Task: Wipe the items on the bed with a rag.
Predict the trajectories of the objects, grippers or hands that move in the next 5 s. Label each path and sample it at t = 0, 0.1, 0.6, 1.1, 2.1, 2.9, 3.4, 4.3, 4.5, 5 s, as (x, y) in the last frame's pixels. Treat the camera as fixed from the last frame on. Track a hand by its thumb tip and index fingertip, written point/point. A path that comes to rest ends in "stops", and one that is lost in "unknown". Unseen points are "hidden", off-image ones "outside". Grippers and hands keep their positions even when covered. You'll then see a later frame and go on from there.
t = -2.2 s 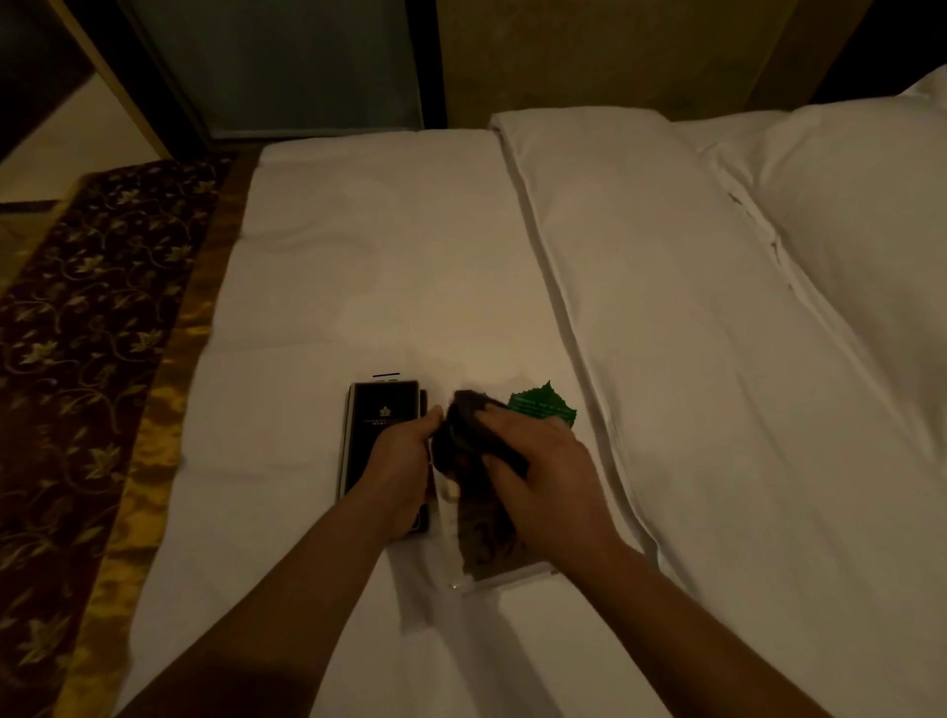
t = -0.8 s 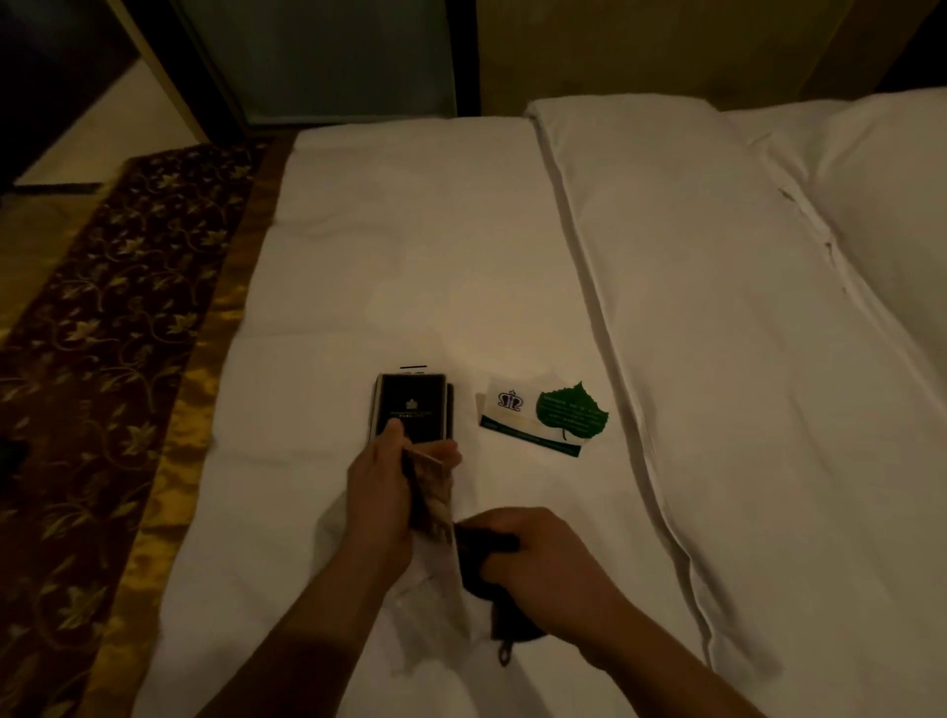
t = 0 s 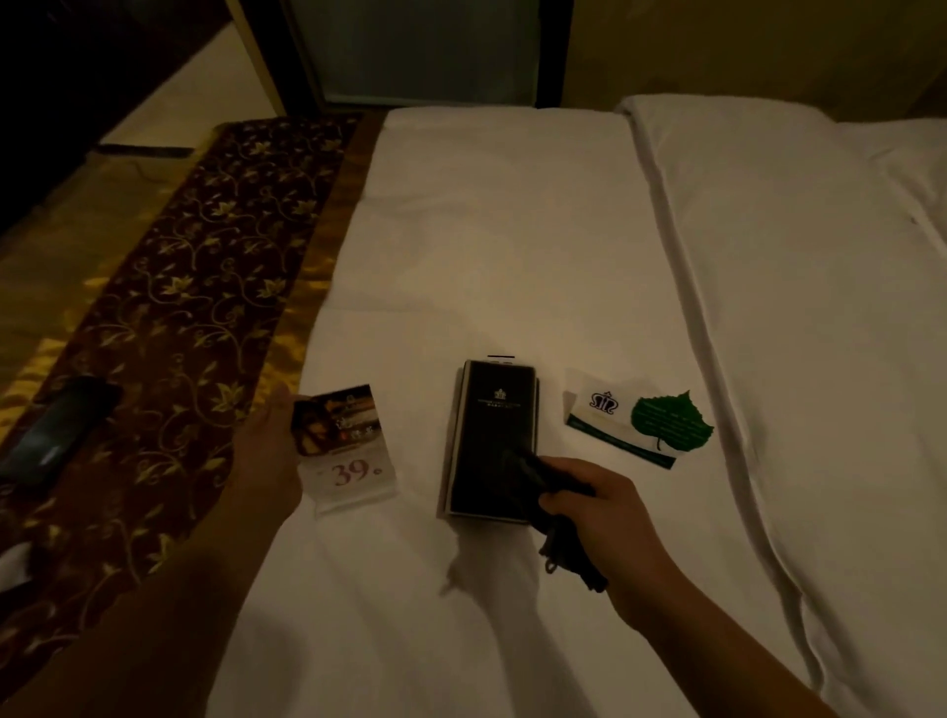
dark cleaning rag: (553, 515) (549, 520) (539, 513) (558, 493) (521, 516) (538, 432) (550, 567) (563, 531) (547, 481) (521, 560)
acrylic price sign marked 39: (343, 447) (347, 449) (343, 455) (359, 429) stops
black hotel folder: (491, 440) (491, 440) (491, 440) (491, 440) (508, 480) (544, 541) (532, 510) (535, 529) (535, 534) (500, 504)
left hand: (282, 384)/(316, 411) (287, 386)/(317, 411) (253, 408)/(273, 398) (452, 473)/(447, 456) (476, 451)/(507, 460) (511, 483)/(532, 490) (527, 491)/(521, 487) (502, 467)/(553, 484) (520, 535)/(548, 510) (493, 504)/(512, 485)
right hand: (542, 501)/(522, 466) (539, 505)/(520, 469) (528, 499)/(512, 463) (554, 486)/(538, 449) (525, 543)/(516, 505) (565, 454)/(541, 434) (573, 601)/(540, 568) (568, 539)/(548, 498) (572, 506)/(547, 460) (549, 591)/(509, 541)

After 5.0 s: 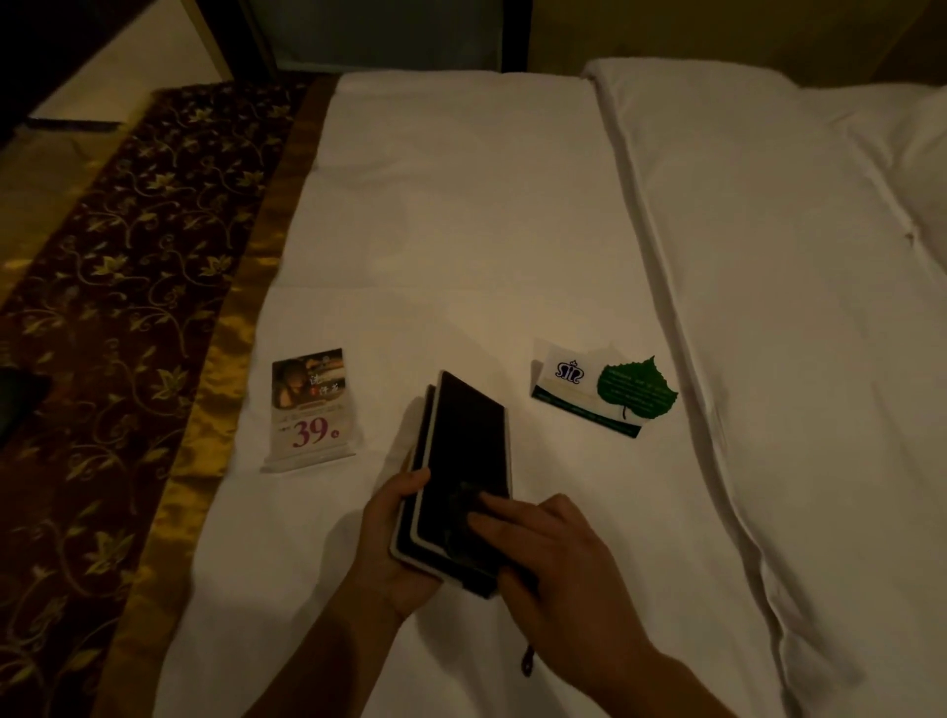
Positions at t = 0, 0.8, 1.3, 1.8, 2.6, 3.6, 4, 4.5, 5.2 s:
dark cleaning rag: (476, 536) (570, 508) (632, 484) (675, 468) (582, 434) (715, 467) (599, 525) (601, 537) (665, 504)
black hotel folder: (454, 480) (395, 470) stops
white card with green leaf: (604, 389) (604, 389) (604, 389) (603, 395) (603, 430) (568, 452) (510, 472) (521, 472) (533, 472)
left hand: (444, 479)/(471, 460) (446, 525)/(426, 440) (516, 431)/(494, 384) (547, 364)/(566, 371) (534, 415)/(559, 417) (481, 430)/(501, 430) (523, 473)/(543, 438) unknown
right hand: (505, 566)/(463, 517) (572, 496)/(550, 458) (629, 476)/(613, 437) (675, 460)/(661, 421) (599, 455)/(583, 407) (725, 461)/(720, 414) (599, 530)/(579, 470) (585, 533)/(559, 494) (663, 495)/(651, 454)

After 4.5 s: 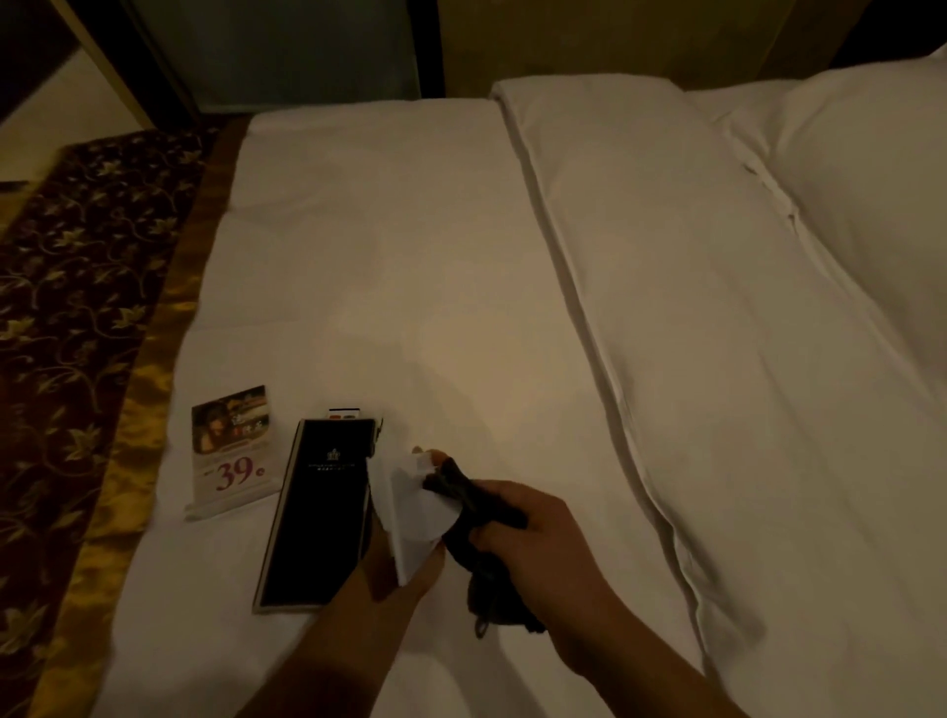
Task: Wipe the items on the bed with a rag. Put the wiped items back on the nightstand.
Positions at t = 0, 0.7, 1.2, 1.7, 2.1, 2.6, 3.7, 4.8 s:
dark cleaning rag: (481, 536) (554, 496) (579, 487) (591, 488) (629, 481) (766, 505) hidden hidden
white card with green leaf: (429, 484) (448, 483) (461, 462) (459, 461) (474, 442) (575, 431) outside outside
right hand: (468, 535)/(438, 501) (554, 487)/(536, 450) (582, 478)/(562, 441) (595, 481)/(577, 442) (632, 470)/(614, 430) (768, 498)/(760, 452) unknown

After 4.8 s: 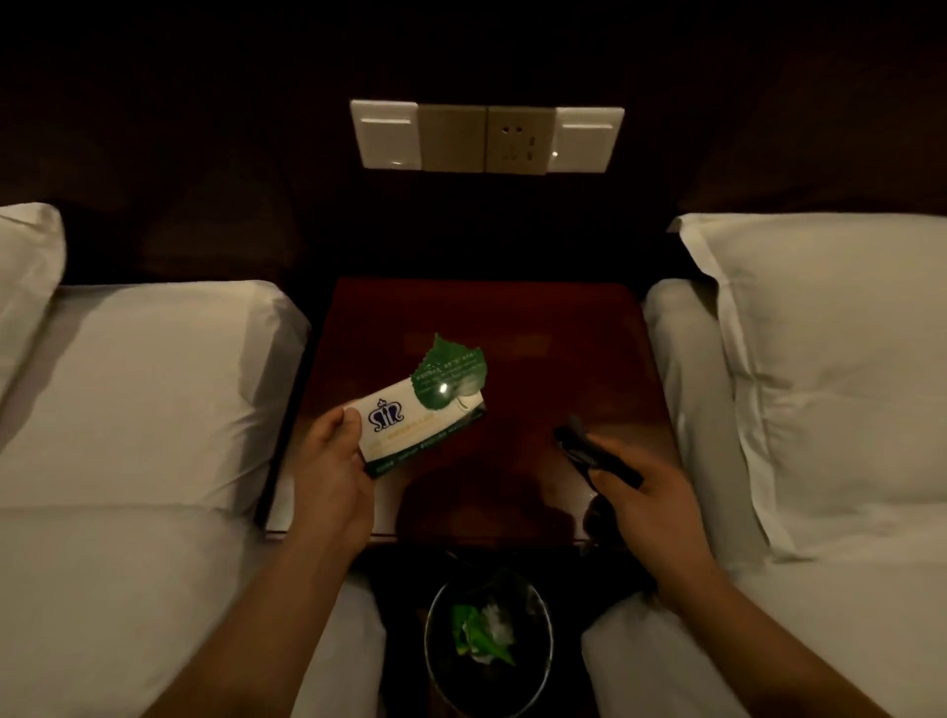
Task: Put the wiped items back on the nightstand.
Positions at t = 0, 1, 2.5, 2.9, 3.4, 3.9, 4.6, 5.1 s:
dark cleaning rag: (595, 474) (644, 481) stops
white card with green leaf: (420, 409) (451, 407) (494, 317) stops
left hand: (355, 414)/(368, 408) (381, 393)/(394, 388) (362, 424)/(362, 394) (348, 404)/(335, 362) (294, 459)/(259, 407) (4, 715)/outside unknown
right hand: (597, 472)/(583, 436) (522, 394)/(543, 373) (480, 348)/(502, 317) (385, 394)/(399, 349) (335, 441)/(335, 383) (54, 659)/(41, 571) outside unknown

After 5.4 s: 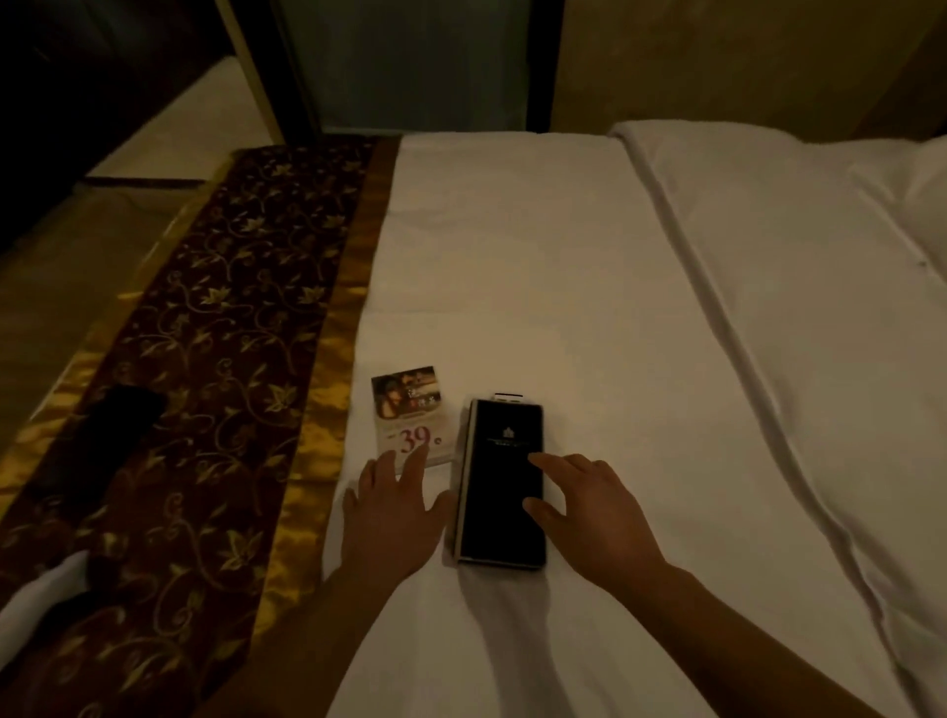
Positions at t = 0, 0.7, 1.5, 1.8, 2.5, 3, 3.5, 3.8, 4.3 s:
acrylic price sign marked 39: (411, 417) (412, 409) (425, 402) (517, 410) outside outside outside outside outside
black hotel folder: (502, 481) (502, 480) (549, 473) (647, 483) outside hidden outside outside outside
left hand: (448, 487)/(419, 439) (439, 427)/(413, 421) (431, 437)/(427, 410) (507, 452)/(507, 418) outside outside outside outside outside
right hand: (526, 492)/(530, 447) (504, 468)/(540, 455) (549, 448)/(570, 448) (650, 452)/(671, 451) outside unknown

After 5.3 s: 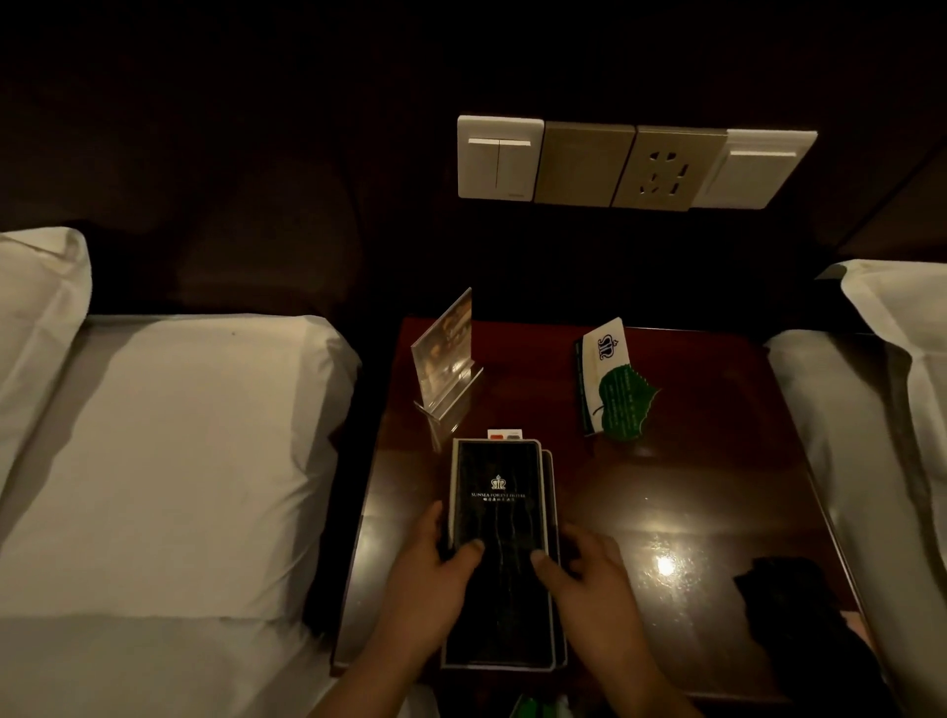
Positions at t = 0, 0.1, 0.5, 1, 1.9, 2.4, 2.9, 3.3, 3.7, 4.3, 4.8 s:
acrylic price sign marked 39: (445, 355) (445, 355) (445, 355) (445, 355) (445, 355) (445, 355) (445, 355) (449, 348) (458, 339) (464, 330) (463, 331)
black hotel folder: (500, 551) (499, 550) (488, 559) (493, 581) (492, 568) (496, 575) (489, 562) stops
left hand: (482, 543)/(463, 504) (479, 547)/(476, 512) (481, 564)/(471, 520) (462, 589)/(470, 551) (504, 581)/(429, 499) (464, 535)/(436, 487) (411, 380)/(376, 348) (431, 365)/(432, 355) (423, 322)/(434, 323) (431, 311)/(445, 310) (430, 311)/(441, 312)
right hand: (530, 554)/(546, 526) (516, 562)/(524, 541) (519, 566)/(530, 537) (524, 577)/(514, 548) (500, 470)/(511, 437) (495, 454)/(497, 434) (519, 397)/(519, 376) (467, 333)/(470, 280) (498, 320)/(488, 310) (502, 311)/(497, 306) (502, 314)/(494, 310)

